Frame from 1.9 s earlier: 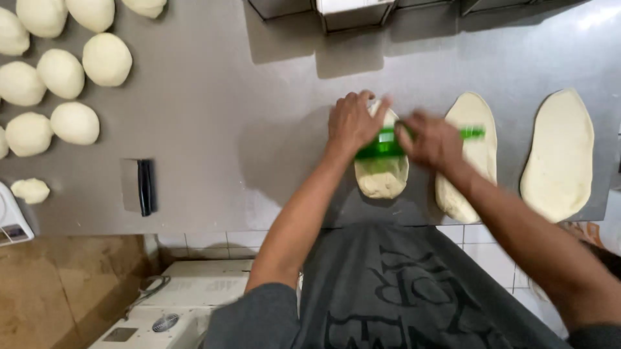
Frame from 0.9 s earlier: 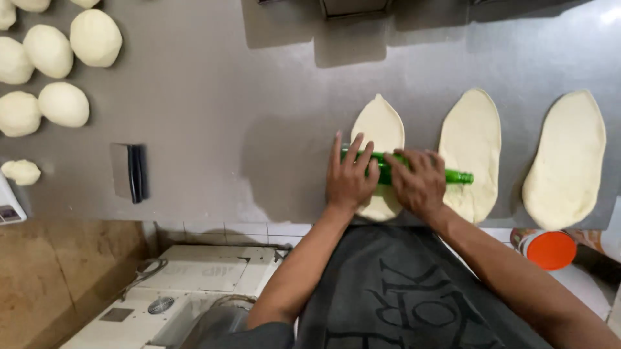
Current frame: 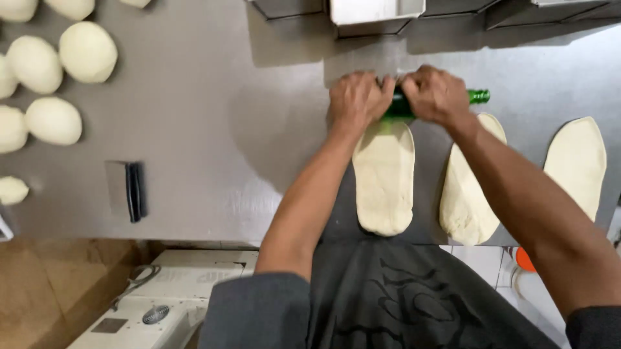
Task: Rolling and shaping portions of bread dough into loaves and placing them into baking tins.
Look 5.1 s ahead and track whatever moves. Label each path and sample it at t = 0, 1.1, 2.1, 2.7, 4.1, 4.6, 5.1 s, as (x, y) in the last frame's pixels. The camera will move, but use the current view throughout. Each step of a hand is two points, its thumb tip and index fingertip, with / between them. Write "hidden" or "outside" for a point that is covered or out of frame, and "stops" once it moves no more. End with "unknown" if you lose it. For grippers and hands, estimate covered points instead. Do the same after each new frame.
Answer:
green glass bottle: (404, 102) (407, 200) (400, 235) (391, 103) (462, 265) (199, 270) (167, 283)
portion of pale bread dough: (384, 174) (381, 173) (379, 163) (382, 182) (413, 175) stops
left hand: (388, 80)/(373, 85) (392, 214)/(387, 188) (387, 253)/(379, 229) (372, 92)/(353, 89) (434, 285)/(433, 241) (218, 288)/(198, 270) (154, 255)/(141, 245)
right hand: (407, 82)/(405, 84) (409, 217)/(418, 184) (405, 259)/(403, 219) (384, 90)/(391, 89) (455, 286)/(445, 243) (208, 61)/(220, 33) outside

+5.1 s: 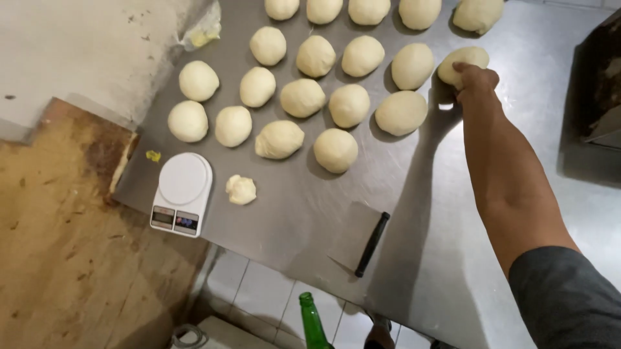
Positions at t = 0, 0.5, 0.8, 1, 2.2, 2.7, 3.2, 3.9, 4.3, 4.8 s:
green glass bottle: (316, 334) (336, 289) (415, 291) (537, 326) outside outside outside outside outside outside
portion of pale bread dough: (462, 66) (504, 246) outside (580, 333) (597, 306) (599, 304) (591, 299) (578, 299) (579, 293) (582, 302)
left hand: (317, 296)/(295, 277) (350, 321)/(333, 293) (420, 326)/(400, 286) outside/(501, 302) (595, 306)/(585, 282) (582, 281)/(588, 250) (603, 242)/(569, 220) outside (591, 232)/(572, 224) (604, 228)/(580, 213)
right hand: (441, 51)/(442, 57) (519, 243)/(504, 230) outside outside/(568, 333) (600, 293)/(600, 287) (593, 278)/(598, 261) (609, 264)/(603, 262) outside (614, 249)/(609, 251) (619, 227)/(613, 220)

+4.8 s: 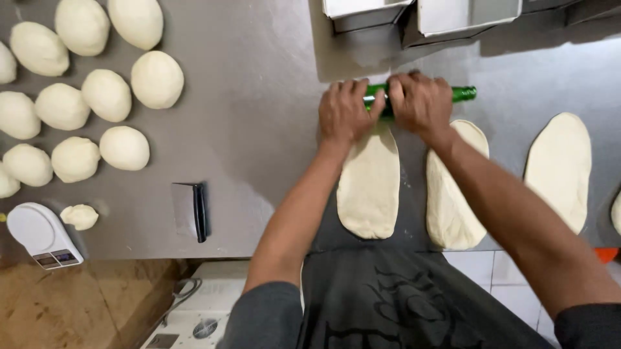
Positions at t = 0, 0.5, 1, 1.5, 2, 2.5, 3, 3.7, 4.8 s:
green glass bottle: (390, 100) (384, 209) (390, 245) (374, 101) (258, 125) (209, 127) stops
portion of pale bread dough: (617, 213) (617, 213) (617, 213) (617, 213) (617, 213) (617, 213) outside outside outside
portion of pale bread dough: (370, 179) (374, 156) (369, 164) (366, 184) (370, 177) stops
left hand: (380, 94)/(364, 85) (373, 205)/(351, 176) (376, 252)/(371, 228) (363, 125)/(356, 88) (294, 122)/(264, 110) (343, 161)/(297, 161) (581, 232)/(602, 215) outside/(611, 190) outside
right hand: (396, 84)/(394, 77) (383, 218)/(380, 194) (391, 253)/(386, 208) (373, 79)/(374, 74) (430, 193)/(444, 180) (587, 255)/(609, 244) (614, 233)/(618, 215) outside outside

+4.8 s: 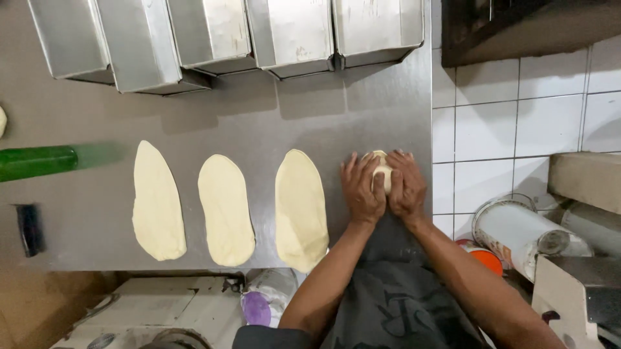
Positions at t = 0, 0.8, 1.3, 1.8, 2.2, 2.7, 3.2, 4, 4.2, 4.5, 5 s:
portion of pale bread dough: (381, 172) (372, 149) (358, 145) (363, 27) (367, 38) (370, 14) (383, 30) stops
portion of pale bread dough: (301, 209) (301, 209) (301, 209) (301, 209) (301, 209) (301, 209) (311, 197) (293, 176) (295, 169) (295, 186) (296, 181)
left hand: (380, 173)/(375, 156) (362, 136)/(366, 116) (319, 179)/(324, 170) (282, 231)/(278, 225) (292, 242)/(284, 231) (298, 249)/(290, 231) (300, 251)/(297, 235) (289, 191)/(289, 181) (297, 218)/(296, 208) (292, 220)/(289, 205) (297, 211)/(296, 209)
right hand: (397, 168)/(390, 156) (383, 133)/(372, 121) (361, 158)/(351, 127) (370, 35)/(361, 11) (378, 46)/(367, 18) (378, 17)/(372, 4) (322, 262)/(311, 240) (317, 182)/(316, 168) (309, 215)/(311, 200) (311, 215)/(314, 199) (304, 211)/(303, 206)

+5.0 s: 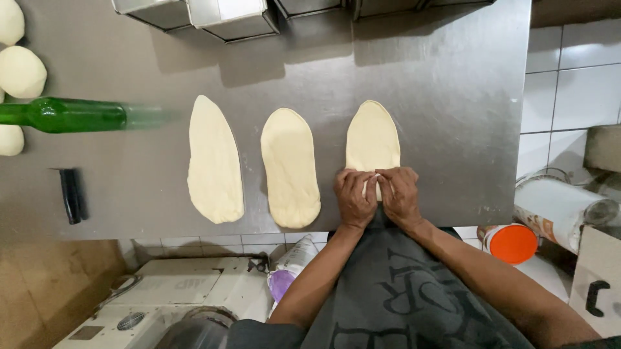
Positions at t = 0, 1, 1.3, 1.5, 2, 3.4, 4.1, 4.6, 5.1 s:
portion of pale bread dough: (374, 145) (376, 125) (374, 113) (371, 98) (374, 113) outside outside stops
portion of pale bread dough: (290, 168) (290, 168) (290, 168) (290, 168) (290, 168) (290, 168) (290, 168) (298, 154) (294, 145)
left hand: (374, 177)/(372, 175) (352, 116)/(350, 104) (371, 118)/(367, 106) (348, 81)/(356, 77) (359, 94)/(375, 98) (325, 166)/(319, 156) (306, 222)/(281, 205) (291, 213)/(287, 195) (305, 187)/(293, 176)
right hand: (380, 178)/(379, 172) (407, 115)/(398, 105) (391, 114)/(388, 101) (399, 72)/(385, 68) (382, 81)/(379, 95) outside outside (307, 218)/(299, 195) (302, 182)/(304, 172)

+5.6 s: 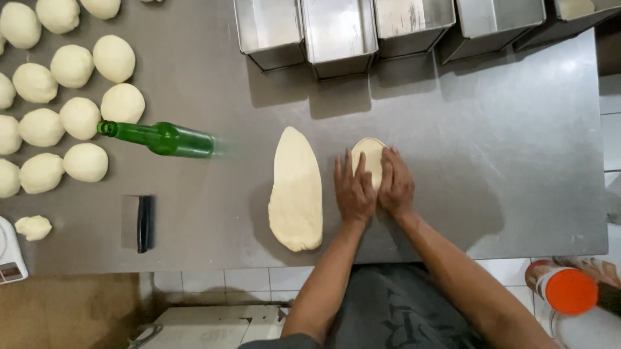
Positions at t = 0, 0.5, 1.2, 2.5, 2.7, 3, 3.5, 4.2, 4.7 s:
portion of pale bread dough: (370, 165) (369, 149) (367, 143) outside hidden hidden hidden hidden hidden
portion of pale bread dough: (295, 191) (295, 191) (295, 191) (295, 191) (295, 191) (302, 193) (302, 184) (294, 164) (290, 153)
left hand: (366, 174)/(363, 156) (357, 139)/(358, 130) (359, 187)/(343, 172) (391, 169)/(371, 158) (357, 207)/(339, 194) (311, 258)/(301, 227) (307, 248)/(299, 220) (293, 191)/(289, 171) (282, 163)/(283, 149)
right hand: (390, 167)/(387, 154) (382, 136)/(376, 129) (377, 150)/(368, 127) outside (492, 39)/(491, 16) (341, 247)/(328, 225) (309, 250)/(302, 228) (310, 185)/(312, 170) (303, 159)/(304, 147)

